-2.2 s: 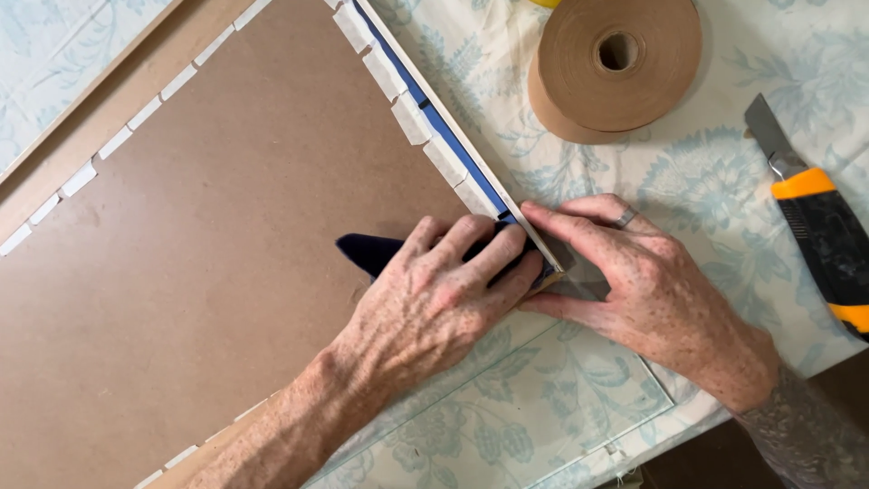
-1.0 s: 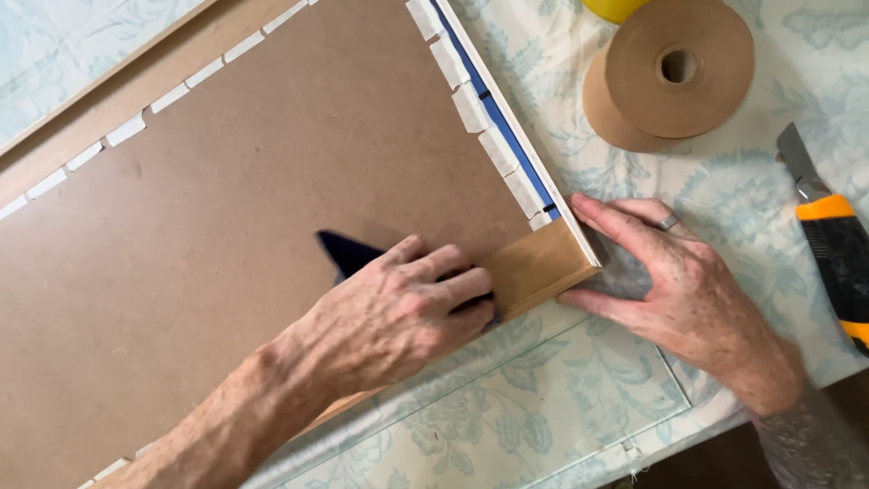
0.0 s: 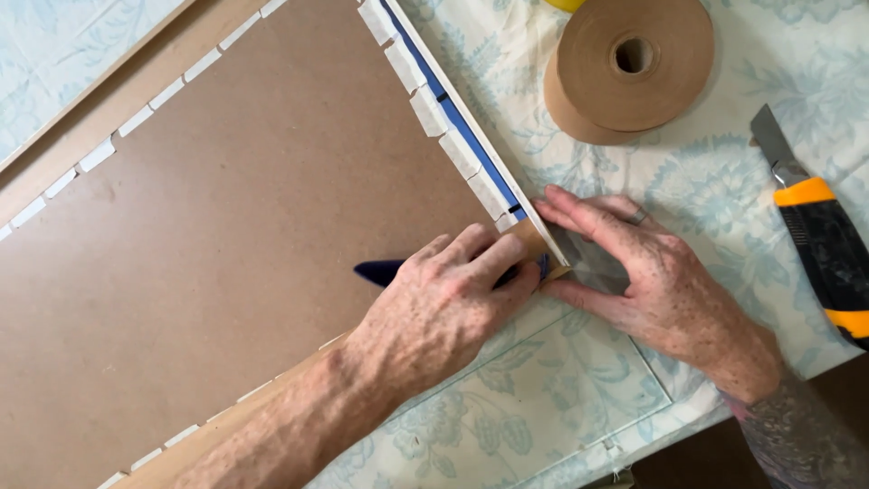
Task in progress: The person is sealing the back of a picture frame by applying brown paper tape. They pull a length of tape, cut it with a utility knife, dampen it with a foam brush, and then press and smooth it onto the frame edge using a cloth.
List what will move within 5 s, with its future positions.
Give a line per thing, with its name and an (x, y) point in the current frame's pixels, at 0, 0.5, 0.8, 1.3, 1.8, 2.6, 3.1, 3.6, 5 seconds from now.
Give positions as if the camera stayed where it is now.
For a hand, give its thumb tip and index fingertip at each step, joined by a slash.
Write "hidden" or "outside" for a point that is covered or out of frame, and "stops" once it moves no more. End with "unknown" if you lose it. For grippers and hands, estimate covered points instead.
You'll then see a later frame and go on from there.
dark navy cloth: (441, 274) (442, 255) (422, 235) (477, 276) outside (516, 281) (339, 370) (214, 443) outside
left hand: (509, 275)/(514, 277) (513, 271)/(523, 260) (499, 242)/(502, 228) (468, 291)/(487, 250) outside outside/(212, 482) outside/(217, 475) outside/(216, 474) outside
right hand: (552, 293)/(549, 191) (548, 293)/(543, 202) (551, 295)/(545, 203) (551, 332)/(551, 201) outside (536, 279)/(483, 284) (353, 369)/(326, 372) (223, 450)/(208, 441) outside

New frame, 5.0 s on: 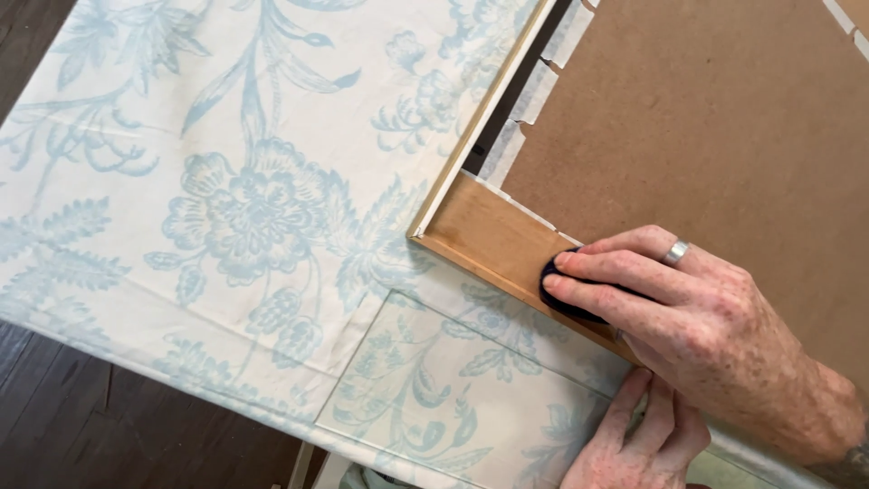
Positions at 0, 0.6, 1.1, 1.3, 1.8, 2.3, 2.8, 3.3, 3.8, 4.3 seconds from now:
dark navy cloth: (577, 289) (473, 233) (586, 305) (667, 341) (785, 401) (752, 402) (685, 374) (663, 359) (720, 381) (659, 356)
left hand: (685, 450)/(692, 398) (689, 439)/(692, 380) (686, 488)/(679, 390) (677, 481)/(675, 390) (643, 472)/(652, 394) (601, 353)/(583, 196) (595, 353)/(570, 193) (593, 350)/(571, 190) (593, 355)/(578, 197) (588, 352)/(575, 197)
right hand: (596, 300)/(557, 285) (474, 245)/(444, 231) (579, 325)/(553, 303) (678, 381)/(631, 347) (779, 407)/(739, 369) (746, 400)/(719, 382) (694, 380)/(675, 364) (678, 365)/(654, 359) (723, 386)/(690, 385) (663, 380)/(649, 373)

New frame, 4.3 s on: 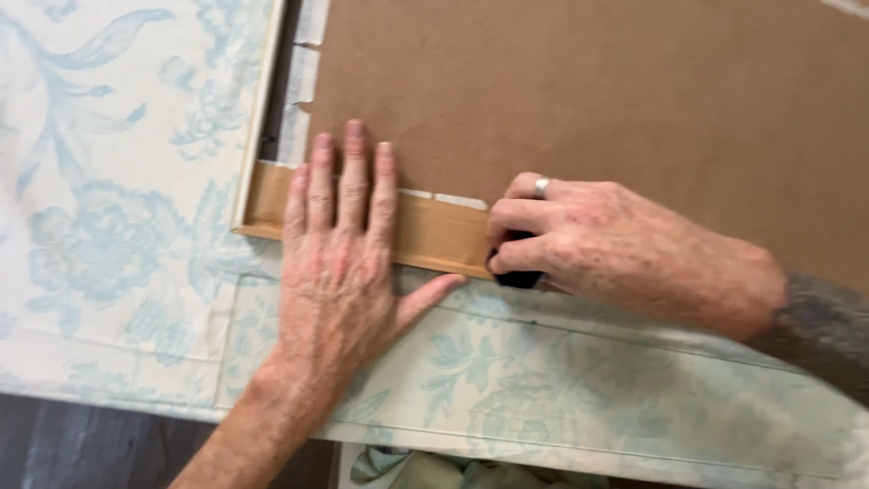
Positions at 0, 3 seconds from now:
dark navy cloth: (517, 262) outside
left hand: (476, 281)/(388, 146) (616, 329)/(620, 308)
right hand: (522, 282)/(516, 280) outside

